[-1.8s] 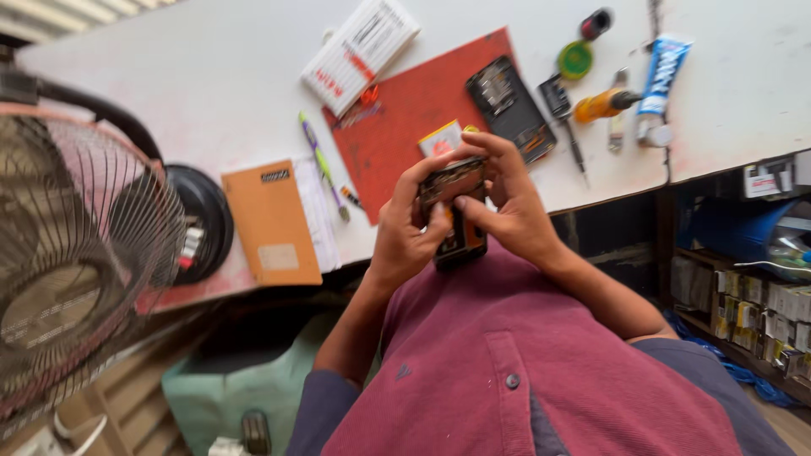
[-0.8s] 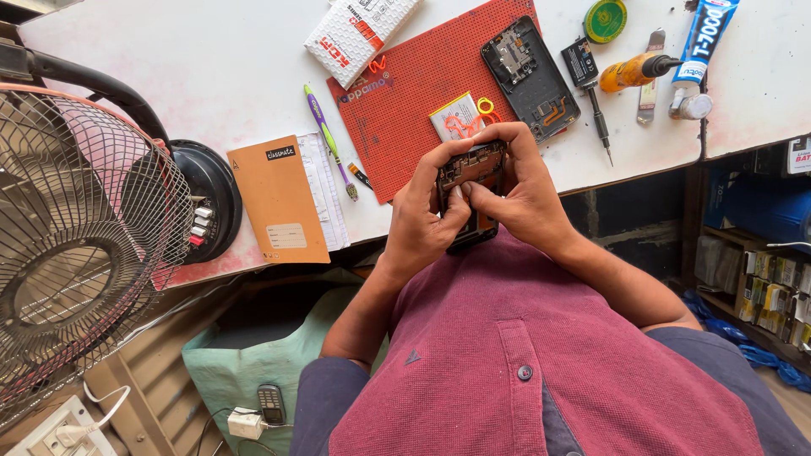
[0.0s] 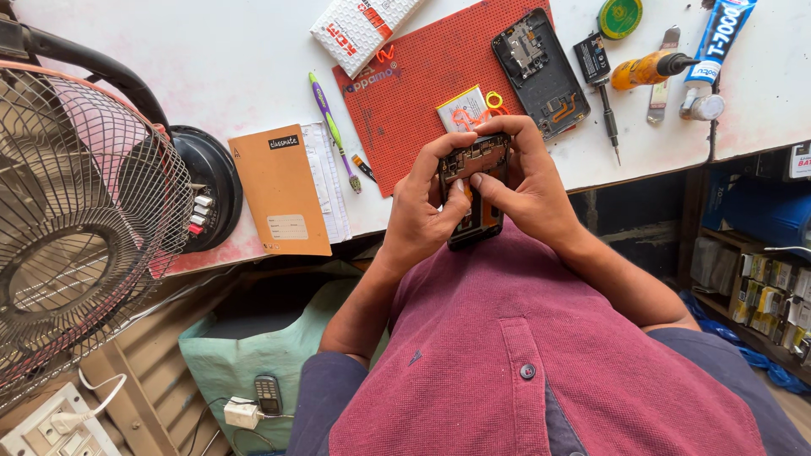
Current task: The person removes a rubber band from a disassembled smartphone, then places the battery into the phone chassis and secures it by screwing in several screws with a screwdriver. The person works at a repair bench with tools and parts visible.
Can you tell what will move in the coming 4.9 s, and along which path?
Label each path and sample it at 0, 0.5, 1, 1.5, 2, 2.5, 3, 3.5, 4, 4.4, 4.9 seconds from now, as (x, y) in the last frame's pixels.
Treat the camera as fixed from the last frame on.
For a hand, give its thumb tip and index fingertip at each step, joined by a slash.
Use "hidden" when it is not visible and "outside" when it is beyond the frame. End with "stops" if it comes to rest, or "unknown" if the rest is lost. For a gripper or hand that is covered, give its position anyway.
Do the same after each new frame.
open smartphone chassis: (474, 190) (475, 191) (492, 208) (511, 200) (502, 201) (489, 197) (484, 189) (461, 176) (454, 175) (447, 154) (461, 153)
left hand: (464, 183)/(465, 135) (463, 188)/(469, 135) (474, 217)/(489, 181) (482, 227)/(502, 193) (483, 213)/(500, 178) (477, 207)/(489, 166) (472, 200)/(481, 150) (454, 189)/(427, 128) (438, 167)/(430, 141) (428, 148)/(419, 129) (448, 157)/(433, 129)
right hand: (475, 181)/(484, 128) (475, 187)/(489, 134) (482, 212)/(509, 166) (485, 217)/(518, 178) (489, 210)/(516, 166) (483, 206)/(508, 156) (477, 193)/(497, 138) (478, 174)/(484, 103) (474, 184)/(480, 116) (456, 200)/(475, 116) (458, 175)/(471, 135)

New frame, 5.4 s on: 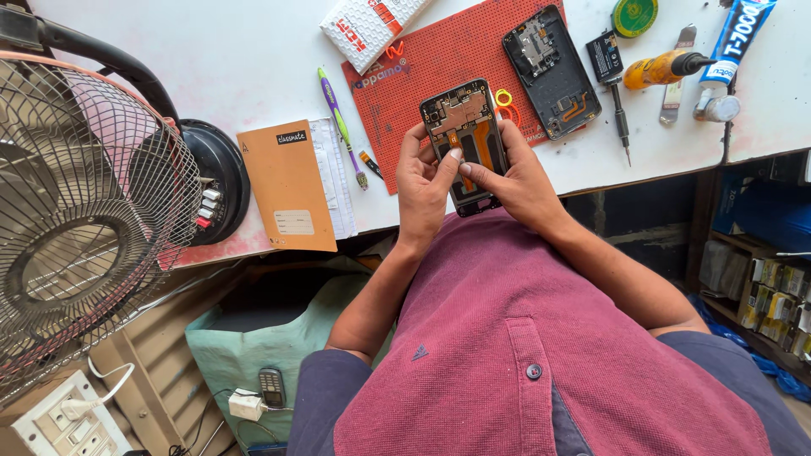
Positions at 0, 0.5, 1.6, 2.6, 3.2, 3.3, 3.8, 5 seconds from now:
open smartphone chassis: (468, 149) (465, 151) (473, 165) (484, 164) (486, 162) (486, 162) (488, 161) (484, 221)
left hand: (454, 151)/(441, 121) (450, 147)/(440, 123) (467, 151)/(462, 133) (473, 181)/(468, 127) (474, 158)/(472, 137) (475, 156)/(472, 139) (476, 151)/(472, 142) (490, 206)/(481, 196)
right hand: (464, 167)/(475, 135) (462, 171)/(473, 135) (480, 145)/(517, 83) (487, 137)/(495, 105) (486, 138)/(499, 105) (486, 138)/(500, 105) (484, 140)/(500, 106) (509, 206)/(511, 187)

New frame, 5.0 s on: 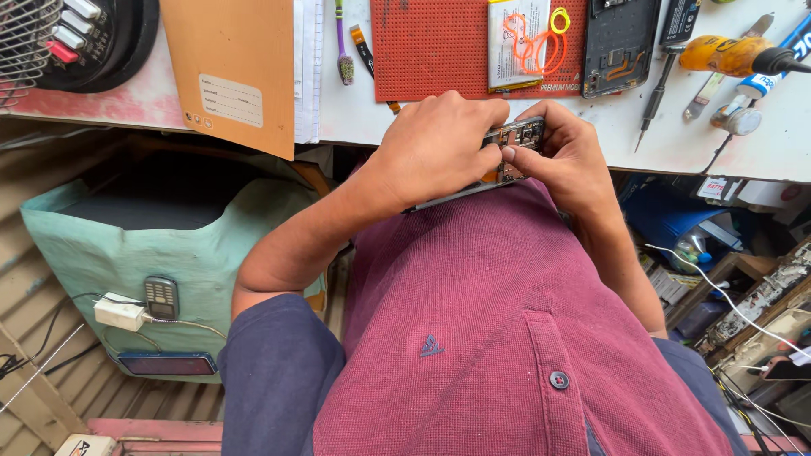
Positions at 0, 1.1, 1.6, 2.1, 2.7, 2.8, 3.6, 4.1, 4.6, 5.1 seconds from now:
open smartphone chassis: (478, 162) (478, 156) (476, 155) (474, 154) (476, 153) (476, 152) (476, 145) (470, 115) (464, 96) (456, 99)
left hand: (498, 148)/(487, 133) (449, 150)/(436, 133) (468, 151)/(438, 133) (479, 148)/(447, 127) (484, 146)/(452, 129) (484, 146)/(453, 129) (488, 139)/(480, 118) (470, 99)/(492, 41) (461, 67)/outside (453, 67)/outside
right hand: (506, 152)/(515, 131) (510, 149)/(523, 134) (508, 150)/(521, 136) (505, 151)/(519, 135) (506, 149)/(519, 135) (506, 150)/(519, 135) (507, 144)/(520, 128) (497, 94)/(512, 56) (474, 50)/outside (467, 47)/(496, 1)

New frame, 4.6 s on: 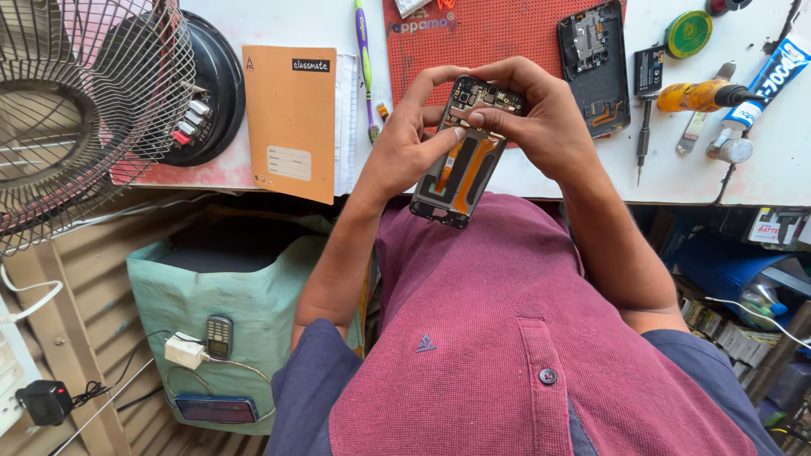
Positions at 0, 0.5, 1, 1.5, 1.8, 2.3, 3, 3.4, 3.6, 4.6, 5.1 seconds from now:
open smartphone chassis: (468, 152) (461, 155) (461, 143) (439, 122) (423, 119) (421, 115) (428, 117) (461, 137) (468, 142) (471, 152) (471, 153)
silver phone battery with yellow edge: (505, 106) (505, 106) (505, 106) (505, 106) (505, 106) (511, 103) (513, 98) (540, 136) (485, 157) (480, 169) (475, 170)
bunch of orange and yellow rubber bands: hidden hidden hidden (530, 104) (535, 86) (565, 83) stops
left hand: (463, 131)/(463, 67) (456, 131)/(462, 67) (448, 124)/(439, 65) (420, 110)/(394, 63) (403, 110)/(374, 67) (400, 107)/(371, 64) (409, 105)/(382, 61) (446, 123)/(428, 76) (452, 128)/(437, 82) (452, 142)/(440, 93) (467, 150)/(441, 95)
right hand: (472, 117)/(477, 79) (466, 115)/(485, 81) (491, 100)/(501, 66) (519, 111)/(545, 84) (526, 107)/(535, 88) (517, 114)/(537, 88) (525, 110)/(541, 77) (546, 112)/(586, 76) (508, 146)/(509, 115) (496, 142)/(487, 128) (487, 140)/(480, 127)

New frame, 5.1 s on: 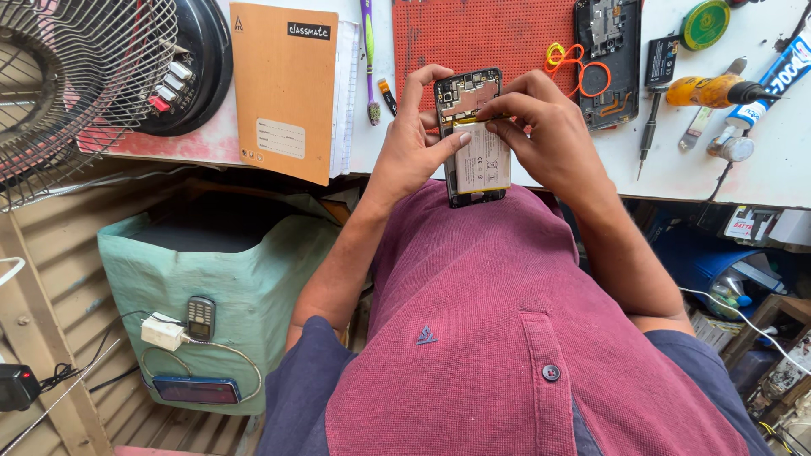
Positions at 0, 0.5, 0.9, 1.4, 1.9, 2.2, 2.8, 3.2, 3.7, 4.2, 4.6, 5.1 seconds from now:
open smartphone chassis: (473, 137) (473, 139) (474, 137) (476, 138) (483, 136) (490, 138) (493, 139) (494, 139) (479, 138) (466, 120) (477, 79) (488, 67)
silver phone battery with yellow edge: (482, 156) (479, 156) (477, 154) (477, 154) (483, 155) (487, 158) (489, 157) (489, 158) (477, 157) (470, 135) (481, 94) (488, 78)
left hand: (469, 134)/(445, 73) (463, 133)/(447, 73) (461, 131)/(449, 70) (461, 132)/(454, 71) (472, 134)/(464, 67) (480, 137)/(477, 68) (482, 138)/(488, 69) (482, 140)/(490, 68) (467, 136)/(463, 69) (453, 117)/(441, 56) (463, 68)/outside (484, 39)/outside
right hand: (491, 125)/(485, 110) (487, 125)/(503, 95) (498, 130)/(512, 94) (507, 147)/(501, 127) (516, 118)/(513, 108) (515, 116)/(514, 107) (516, 115)/(517, 107) (516, 119)/(517, 109) (516, 123)/(510, 114) (519, 125)/(509, 113) (534, 90)/(531, 67) (580, 195)/(579, 85)

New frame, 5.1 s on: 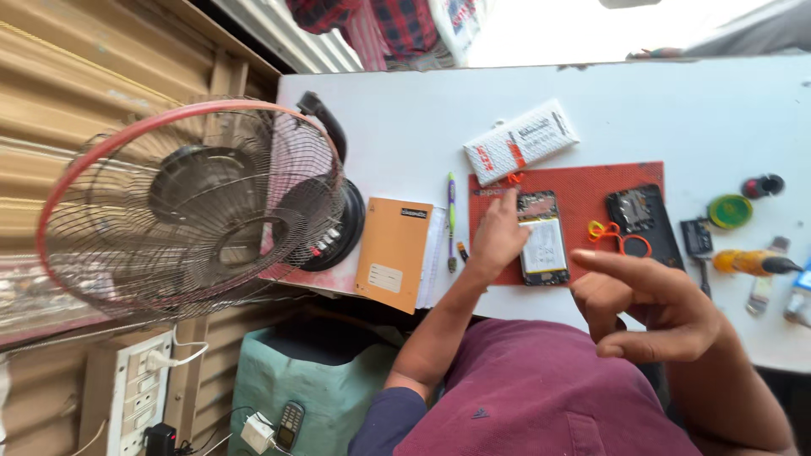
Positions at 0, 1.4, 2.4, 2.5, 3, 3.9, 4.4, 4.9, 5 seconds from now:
black motherboard cover plate: (635, 209) (656, 227) (544, 223) (546, 227) (542, 224) (538, 222) stops
left hand: (536, 220)/(519, 172) (543, 239)/(547, 229) (536, 248)/(536, 244) (539, 251)/(539, 254) (519, 238)/(513, 241) (530, 233)/(523, 219) (529, 235)/(528, 216) (545, 248)/(543, 218) (547, 251)/(545, 219)
right hand: (617, 342)/(593, 255) (654, 228)/(655, 216) (560, 221)/(558, 209) (561, 222)/(559, 211) (558, 218)/(554, 207) (552, 215)/(550, 205) (556, 231)/(550, 215) (563, 244)/(556, 224) (563, 247)/(556, 226)

